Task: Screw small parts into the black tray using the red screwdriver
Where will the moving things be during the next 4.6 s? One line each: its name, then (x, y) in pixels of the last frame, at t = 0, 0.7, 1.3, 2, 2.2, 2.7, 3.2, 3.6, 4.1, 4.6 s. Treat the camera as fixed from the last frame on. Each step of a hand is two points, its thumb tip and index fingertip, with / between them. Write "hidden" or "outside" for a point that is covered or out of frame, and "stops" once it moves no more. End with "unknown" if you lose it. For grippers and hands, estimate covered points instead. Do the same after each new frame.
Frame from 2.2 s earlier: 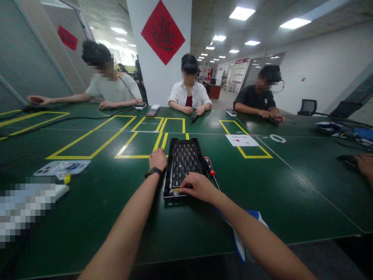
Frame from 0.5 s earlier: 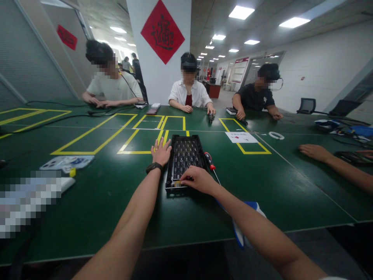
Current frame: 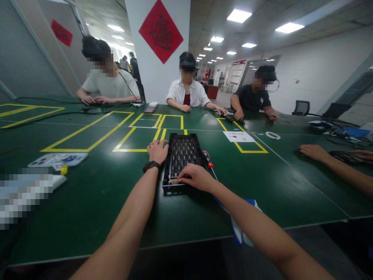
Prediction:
left hand: (167, 145)/(166, 143) (166, 150)/(166, 154) (169, 155)/(168, 150) stops

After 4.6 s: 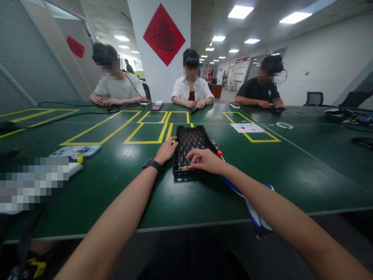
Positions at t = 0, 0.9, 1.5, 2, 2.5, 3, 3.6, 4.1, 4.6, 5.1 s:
left hand: (177, 142)/(178, 138) (178, 142)/(178, 138) (177, 142)/(178, 138) (177, 142)/(177, 138) (177, 143)/(177, 138) (177, 143)/(177, 138) (177, 143)/(178, 138) (177, 143)/(177, 138) (177, 142)/(178, 138) (184, 143)/(185, 142)
right hand: (190, 169)/(188, 160) (190, 169)/(189, 165) (190, 168)/(188, 164) (190, 168)/(188, 164) (191, 168)/(188, 164) (190, 169)/(189, 165) (190, 169)/(188, 165) (191, 168)/(188, 164) (190, 169)/(189, 165) (191, 160)/(192, 161)

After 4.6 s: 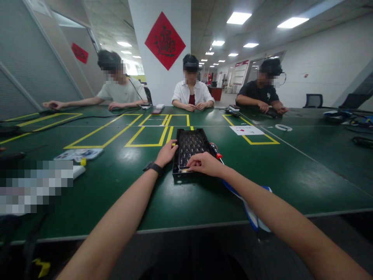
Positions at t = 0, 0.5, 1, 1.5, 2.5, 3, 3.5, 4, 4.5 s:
left hand: (177, 145)/(178, 141) (184, 146)/(185, 145) (177, 145)/(178, 143) stops
right hand: (190, 172)/(188, 168) (191, 163)/(192, 164) (187, 151)/(188, 150) (181, 164)/(184, 162) (181, 166)/(180, 167) (180, 167)/(180, 168) (180, 169)/(181, 171) (180, 168)/(182, 168) (182, 154)/(182, 159)

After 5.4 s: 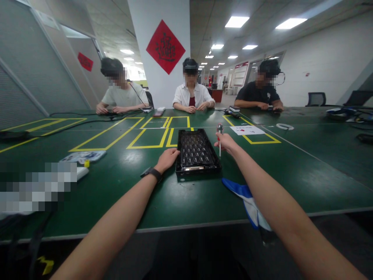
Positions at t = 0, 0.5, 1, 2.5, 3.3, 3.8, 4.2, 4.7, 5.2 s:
red and black screwdriver: (220, 140) (204, 139) (198, 138) (200, 141) (198, 140) stops
left hand: (179, 151)/(175, 157) (194, 155)/(191, 153) (194, 157)/(194, 159) (181, 156)/(183, 146) (181, 155)/(185, 146) (182, 152)/(184, 144) (194, 160)/(190, 160) (195, 158)/(192, 156) (194, 157)/(192, 156)
right hand: (214, 135)/(216, 141) (206, 135)/(201, 140) (197, 137)/(194, 140) (201, 135)/(197, 139) (199, 136)/(195, 139) stops

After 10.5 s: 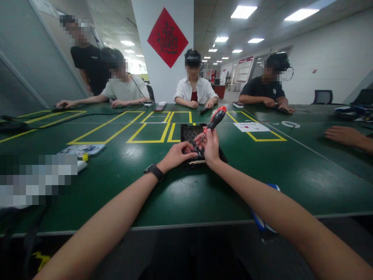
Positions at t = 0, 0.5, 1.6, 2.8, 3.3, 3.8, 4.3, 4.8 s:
red and black screwdriver: (207, 131) (211, 132) (209, 132) (202, 134) (200, 133) stops
left hand: (197, 155)/(194, 151) (196, 154)/(197, 147) (195, 155)/(196, 148) (189, 143)/(190, 157) (188, 143)/(190, 158) (188, 143)/(191, 156) (184, 140)/(190, 158) (184, 140)/(190, 156)
right hand: (210, 129)/(205, 129) (215, 129)/(210, 129) (214, 129)/(208, 129) (203, 131)/(198, 132) (200, 133)/(195, 133) stops

